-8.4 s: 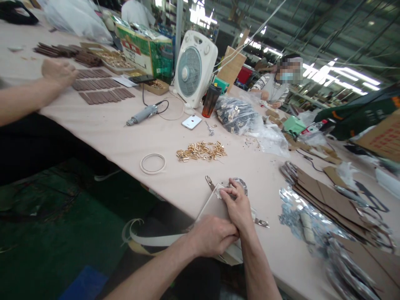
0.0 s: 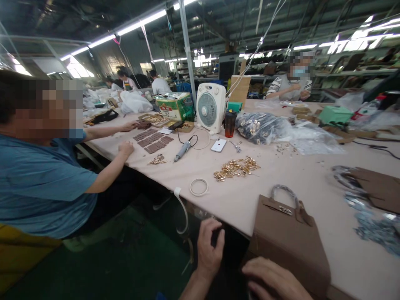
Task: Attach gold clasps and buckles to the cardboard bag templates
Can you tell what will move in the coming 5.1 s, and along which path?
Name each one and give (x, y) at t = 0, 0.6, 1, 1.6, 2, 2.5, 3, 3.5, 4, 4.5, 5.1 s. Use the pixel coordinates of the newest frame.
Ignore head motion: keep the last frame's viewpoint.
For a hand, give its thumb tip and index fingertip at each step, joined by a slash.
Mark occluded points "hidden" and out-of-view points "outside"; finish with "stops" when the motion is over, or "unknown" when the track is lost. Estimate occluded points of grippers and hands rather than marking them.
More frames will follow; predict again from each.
small gold clasp: hidden hidden hidden hidden hidden hidden hidden (243, 159) (266, 201) (279, 206) (279, 205)
left hand: (221, 232)/(221, 225) (201, 195)/(204, 187) (203, 194)/(208, 192) (206, 192)/(207, 194) (206, 191)/(206, 193) (207, 192)/(211, 186) (234, 179)/(236, 169) (245, 165)/(245, 163) (266, 201)/(262, 197) (281, 211)/(278, 203) (281, 212)/(278, 201)
right hand: (250, 276)/(239, 265) (208, 193)/(206, 188) (210, 196)/(207, 195) (209, 194)/(209, 194) (211, 196)/(207, 193) (239, 203)/(238, 206) unknown

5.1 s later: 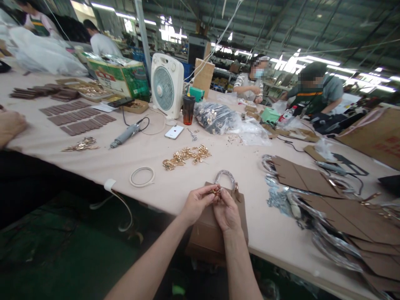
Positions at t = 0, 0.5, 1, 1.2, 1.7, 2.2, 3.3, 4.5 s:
left hand: (216, 197)/(217, 186) (216, 195)/(217, 188) (215, 193)/(218, 188) (216, 195)/(218, 189) (219, 200)/(219, 191) (220, 201)/(219, 187) (218, 199)/(220, 192) (220, 200)/(222, 194)
right hand: (222, 191)/(220, 187) (218, 191)/(219, 188) (220, 196)/(218, 192) (219, 196)/(216, 191) (221, 195)/(218, 197) (223, 194)/(221, 192) (222, 198)/(220, 197) (228, 194)/(218, 195)

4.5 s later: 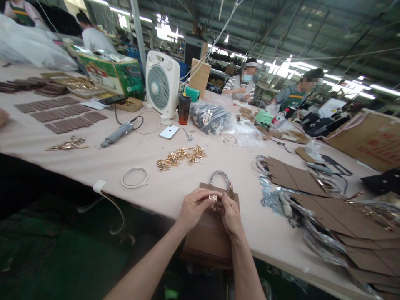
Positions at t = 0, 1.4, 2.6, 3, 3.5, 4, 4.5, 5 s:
brown bag panel with handle: (211, 228) (214, 226) (214, 225) (214, 226) (214, 226) (215, 222) (208, 215) hidden
small gold clasp: (214, 198) (228, 197) (222, 198) (222, 198) (221, 199) (220, 200) (215, 194) hidden
left hand: (215, 201)/(217, 195) (207, 185)/(205, 185) (212, 191)/(214, 193) (213, 191)/(214, 193) (214, 191)/(215, 193) (208, 187)/(207, 185) (201, 181)/(205, 185) unknown
right hand: (223, 195)/(212, 195) (232, 199)/(230, 197) (227, 201)/(223, 197) (226, 203)/(222, 198) (224, 202)/(219, 199) (227, 195)/(227, 188) (195, 161)/(193, 159) (199, 154)/(199, 153)

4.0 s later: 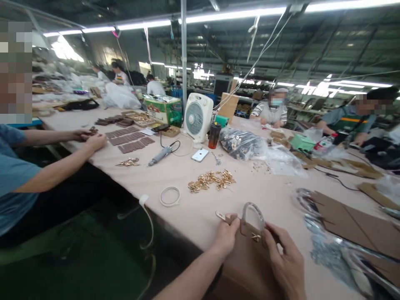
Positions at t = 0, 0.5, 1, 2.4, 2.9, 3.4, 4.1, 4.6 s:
brown bag panel with handle: (249, 265) (238, 253) hidden (252, 274) (234, 252) (231, 247) (237, 253) (259, 273)
small gold clasp: (254, 238) (247, 229) hidden hidden (230, 224) (230, 221) (231, 223) (240, 227)
small gold clasp: hidden hidden hidden hidden hidden (217, 182) (240, 177) (283, 239)
left hand: (240, 218)/(238, 215) (231, 210)/(235, 215) unknown
right hand: (263, 233)/(263, 225) (225, 186)/(223, 184) (230, 180)/(229, 179) (239, 229)/(237, 222) (233, 196)/(231, 193) (216, 185)/(218, 187) (239, 176)/(238, 177) (284, 242)/(282, 236)

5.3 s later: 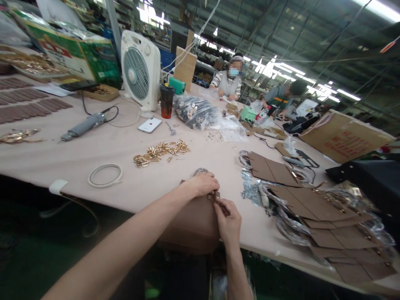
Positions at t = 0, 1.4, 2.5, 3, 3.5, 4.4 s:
brown bag panel with handle: (195, 221) (198, 219) (192, 220) (194, 219) (206, 238) (186, 213)
left hand: (213, 194)/(213, 192) (214, 208)/(208, 187) (213, 177)/(201, 186) (194, 135)/(200, 159) (199, 164)/(202, 171) (179, 190)/(181, 183)
right hand: (218, 204)/(217, 200) (218, 199)/(219, 197) (253, 218)/(243, 204) (232, 173)/(199, 181) (256, 209)/(239, 182) (212, 193)/(213, 188)

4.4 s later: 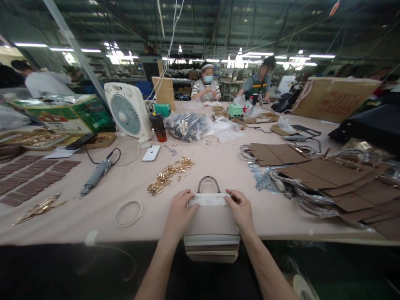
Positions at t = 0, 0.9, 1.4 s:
brown bag panel with handle: (211, 223) (217, 217) (217, 217)
left hand: (196, 204)/(197, 197) (214, 204)/(212, 196) (214, 204)/(213, 199)
right hand: (227, 197)/(226, 191) (227, 199)/(223, 191) (253, 187)/(250, 178)

